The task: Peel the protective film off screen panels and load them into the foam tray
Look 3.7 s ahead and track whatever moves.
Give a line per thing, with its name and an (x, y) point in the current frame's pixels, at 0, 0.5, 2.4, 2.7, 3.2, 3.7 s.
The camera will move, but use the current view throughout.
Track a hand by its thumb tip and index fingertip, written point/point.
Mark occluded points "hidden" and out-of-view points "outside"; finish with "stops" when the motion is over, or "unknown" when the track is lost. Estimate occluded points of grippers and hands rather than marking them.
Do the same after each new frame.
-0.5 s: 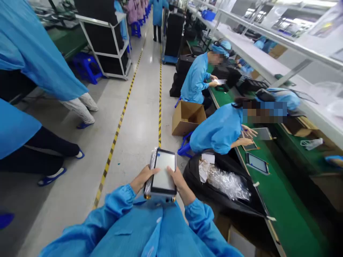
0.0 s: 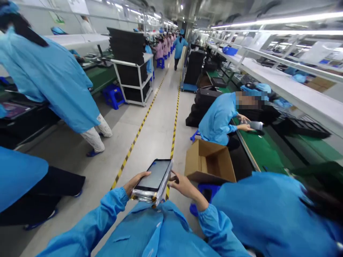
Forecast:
stack of film-wrapped screen panels: (154, 179) (159, 113) (194, 72) (201, 71) (206, 68) (211, 72)
left hand: (151, 171)/(152, 178) (159, 110)/(159, 115) (193, 73)/(192, 74) (198, 69)/(198, 73) (207, 67)/(206, 71) unknown
right hand: (166, 182)/(168, 169) (167, 116)/(165, 108) (197, 67)/(199, 69) (206, 68)/(207, 70) (210, 65)/(210, 69) (213, 71)/(215, 74)

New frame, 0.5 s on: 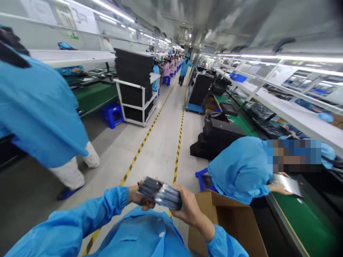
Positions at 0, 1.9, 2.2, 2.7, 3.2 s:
stack of film-wrapped screen panels: (160, 193) (203, 99) (210, 98) (216, 95) (221, 100)
left hand: (159, 182)/(159, 194) (202, 100)/(201, 101) (207, 96)/(207, 100) (216, 93)/(215, 98) unknown
right hand: (173, 205)/(172, 187) (207, 95)/(208, 97) (216, 96)/(217, 98) (220, 93)/(220, 97) (224, 99)/(225, 102)

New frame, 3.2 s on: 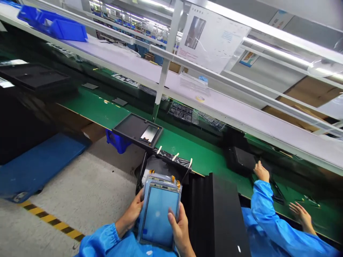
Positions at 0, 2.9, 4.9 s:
stack of film-wrapped screen panels: (160, 213) (189, 150) hidden
black display panel with silver back: (120, 101) (120, 101) (131, 97)
right hand: (171, 212)/(173, 198) (192, 151)/(193, 152) (137, 101)/(137, 101)

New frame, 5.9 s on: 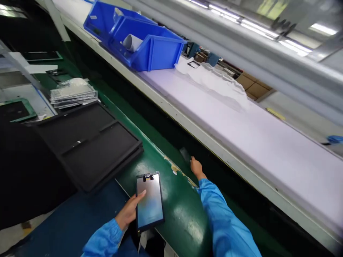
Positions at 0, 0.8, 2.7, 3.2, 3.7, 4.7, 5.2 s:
black display panel with silver back: (149, 200) outside outside outside outside outside outside
black display panel: (186, 156) outside hidden hidden hidden hidden hidden
left hand: (147, 191)/(149, 193) outside outside outside outside unknown
right hand: (191, 162)/(190, 158) outside outside outside outside outside outside

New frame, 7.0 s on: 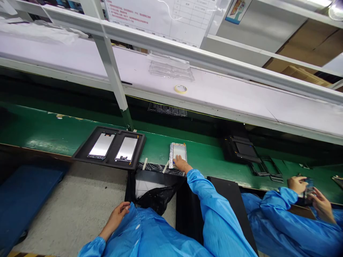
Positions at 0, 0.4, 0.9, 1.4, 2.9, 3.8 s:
framed glass touch panel: hidden hidden hidden hidden (125, 197) (111, 216)
clear protective film: hidden hidden hidden hidden (125, 194) (185, 187)
left hand: (131, 205)/(131, 204) (131, 206)/(131, 205) (133, 205)/(132, 203) (154, 172)/(159, 172) (116, 199)/(127, 194) (96, 230)/(114, 207)
right hand: (180, 164)/(174, 160) (178, 166)/(172, 160) (177, 165)/(173, 157) (156, 191)/(152, 182) (105, 228)/(109, 217) (196, 190)/(199, 187)

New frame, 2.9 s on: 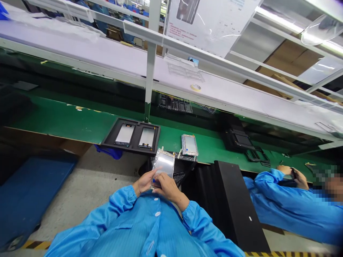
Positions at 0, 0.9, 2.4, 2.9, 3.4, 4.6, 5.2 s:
framed glass touch panel: (163, 168) (159, 179) (138, 178) (131, 182) (165, 171) (225, 100) (222, 99)
framed glass touch panel: hidden hidden hidden hidden hidden (200, 141) (192, 142)
clear protective film: (163, 166) (210, 158) (156, 187) hidden hidden hidden hidden
left hand: (158, 170)/(163, 168) (154, 186)/(158, 175) (138, 176)/(141, 179) (131, 181)/(136, 182) (166, 169)/(169, 172) (177, 161)/(175, 163) (176, 167)/(174, 169)
right hand: (154, 189)/(155, 182) (220, 158)/(220, 158) (167, 186)/(167, 185) (175, 153)/(174, 157) unknown

